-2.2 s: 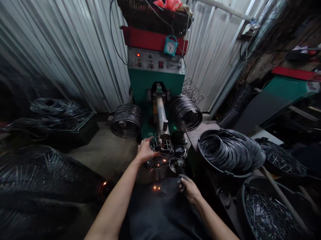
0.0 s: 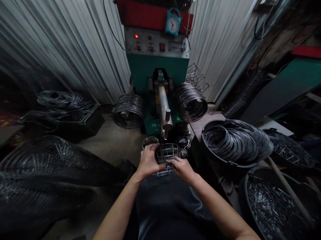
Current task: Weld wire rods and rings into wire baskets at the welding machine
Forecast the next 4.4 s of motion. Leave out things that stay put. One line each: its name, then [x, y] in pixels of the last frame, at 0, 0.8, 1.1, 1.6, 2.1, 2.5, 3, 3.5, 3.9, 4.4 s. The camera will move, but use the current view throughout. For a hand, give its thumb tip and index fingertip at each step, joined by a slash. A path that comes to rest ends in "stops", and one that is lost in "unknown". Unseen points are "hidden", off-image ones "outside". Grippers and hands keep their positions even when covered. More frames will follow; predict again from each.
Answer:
round wire basket: [167, 158] [164, 150] [164, 146] [164, 144] [163, 142] [159, 143] [161, 141] [161, 143] [158, 157] [104, 186]
left hand: [162, 164]/[160, 145] [162, 151]/[159, 136] [163, 146]/[157, 132] [163, 146]/[157, 131] [163, 140]/[156, 128] [144, 141]/[137, 133] [154, 126]/[152, 131] [149, 127]/[151, 126] [145, 158]/[149, 157] [90, 186]/[97, 185]
right hand: [170, 165]/[164, 161] [167, 151]/[163, 150] [169, 147]/[164, 144] [182, 153]/[180, 152] [191, 162]/[189, 160] [194, 160]/[193, 158] [171, 126]/[169, 126] [169, 122]/[170, 124] [168, 133]/[170, 135] [165, 148]/[167, 150]

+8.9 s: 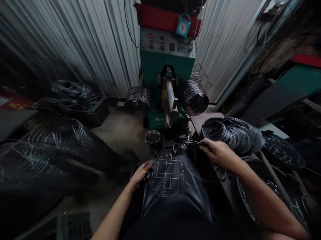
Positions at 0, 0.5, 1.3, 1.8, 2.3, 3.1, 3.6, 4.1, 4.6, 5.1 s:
thin wire ring: [193, 163] [161, 172] [167, 175] [167, 174] [166, 176] stops
thin wire ring: [149, 175] [155, 164] [152, 173] [150, 173] [147, 175] [139, 178] [147, 174] [150, 173] [146, 176] [134, 160]
left hand: [153, 163]/[154, 162] [150, 169]/[151, 167] [150, 169]/[150, 165] [152, 170]/[150, 163] [152, 172]/[152, 166] [158, 195]/[151, 167] [149, 171]/[147, 163] [154, 171]/[153, 164] [160, 190]/[150, 165] [134, 163]/[130, 153]
right hand: [201, 148]/[198, 147] [177, 150]/[173, 151] [182, 166]/[180, 162] [181, 166]/[179, 162] [180, 168]/[178, 164] [180, 175]/[178, 165] [183, 171]/[181, 165] [182, 169]/[178, 164] [181, 173]/[179, 165] [188, 164]/[184, 163]

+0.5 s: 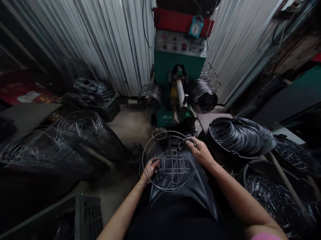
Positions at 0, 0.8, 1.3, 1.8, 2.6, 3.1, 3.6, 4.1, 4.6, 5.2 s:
thin wire ring: [170, 162] [174, 167] stops
thin wire ring: [164, 156] [160, 165] [159, 164] [155, 166] [149, 168] [156, 165] [159, 164] [155, 167] [146, 149] [176, 156]
left hand: [159, 160]/[159, 159] [159, 160]/[159, 157] [161, 161]/[158, 156] [160, 163]/[160, 159] [166, 185]/[159, 159] [159, 162]/[156, 156] [163, 162]/[161, 157] [167, 180]/[159, 157] [146, 151]/[142, 143] [165, 149]/[166, 148]
right hand: [187, 141]/[183, 142] [189, 161]/[187, 157] [188, 161]/[186, 157] [187, 163]/[185, 159] [186, 169]/[184, 160] [189, 165]/[187, 160] [189, 163]/[185, 158] [188, 167]/[186, 160] [195, 158]/[191, 157] [189, 152]/[184, 150]

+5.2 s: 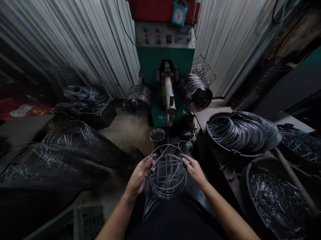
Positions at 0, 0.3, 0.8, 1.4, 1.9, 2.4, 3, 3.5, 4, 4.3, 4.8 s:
round wire grid basket frame: [168, 176] [168, 176] [168, 175] [168, 174] [168, 175] [168, 175] [168, 174] [170, 178] [173, 153] [176, 149] [177, 149]
thin wire ring: [167, 165] [165, 167] [167, 173] [168, 173] [168, 174] [168, 174] [168, 174] hidden hidden hidden hidden
left hand: [152, 159]/[155, 156] [153, 158]/[152, 156] [155, 169]/[155, 163] [155, 172]/[155, 164] [164, 188]/[154, 164] [164, 189]/[155, 164] [174, 152]/[171, 155] [166, 173]/[169, 155] [167, 158]/[166, 142] [172, 155]/[173, 141] [173, 155]/[172, 140]
right hand: [182, 158]/[178, 155] [179, 160]/[178, 153] [183, 166]/[181, 161] [182, 167]/[180, 162] [182, 169]/[181, 162] [182, 169]/[183, 161] [191, 158]/[191, 156] [196, 164]/[195, 162] [192, 162]/[191, 156] [182, 152]/[182, 148] [180, 152]/[175, 151]

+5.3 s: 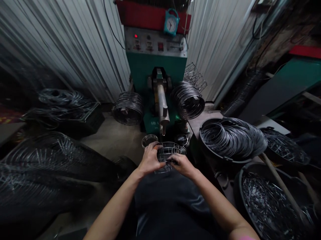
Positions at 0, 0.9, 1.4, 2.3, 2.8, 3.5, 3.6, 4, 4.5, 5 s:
round wire grid basket frame: [168, 157] [163, 149] [163, 142] [162, 140] [158, 139] [171, 155] [171, 156] [167, 158] [167, 155] [165, 152]
left hand: [163, 162]/[163, 148] [160, 150]/[159, 138] [162, 143]/[160, 133] [162, 138]/[158, 127] [154, 145]/[145, 134] [167, 163]/[165, 147] [167, 163]/[166, 148] [164, 163]/[162, 149] [162, 160]/[160, 150] [159, 157]/[157, 147]
right hand: [170, 163]/[166, 162] [164, 151]/[162, 151] [166, 143]/[163, 143] [176, 138]/[176, 135] [188, 152]/[187, 150] [180, 162]/[177, 155] [177, 159]/[175, 155] [172, 158]/[167, 157] [169, 159]/[164, 156] [167, 156]/[162, 155]

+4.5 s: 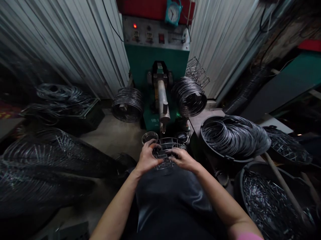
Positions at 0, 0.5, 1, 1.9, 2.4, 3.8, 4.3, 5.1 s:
round wire grid basket frame: [168, 153] [165, 151] [163, 145] [162, 138] [161, 137] [166, 155] [165, 150] [162, 140]
left hand: [162, 159]/[160, 148] [159, 156]/[157, 145] [159, 148]/[156, 139] [160, 139]/[155, 132] [159, 137]/[154, 129] [160, 160]/[159, 147] [159, 155]/[159, 145] [162, 141]/[160, 132]
right hand: [169, 158]/[164, 154] [167, 155]/[162, 154] [166, 147]/[162, 146] [180, 151]/[177, 151] [189, 157]/[188, 155] [168, 162]/[163, 156] [167, 156]/[161, 155] [166, 141]/[162, 139]

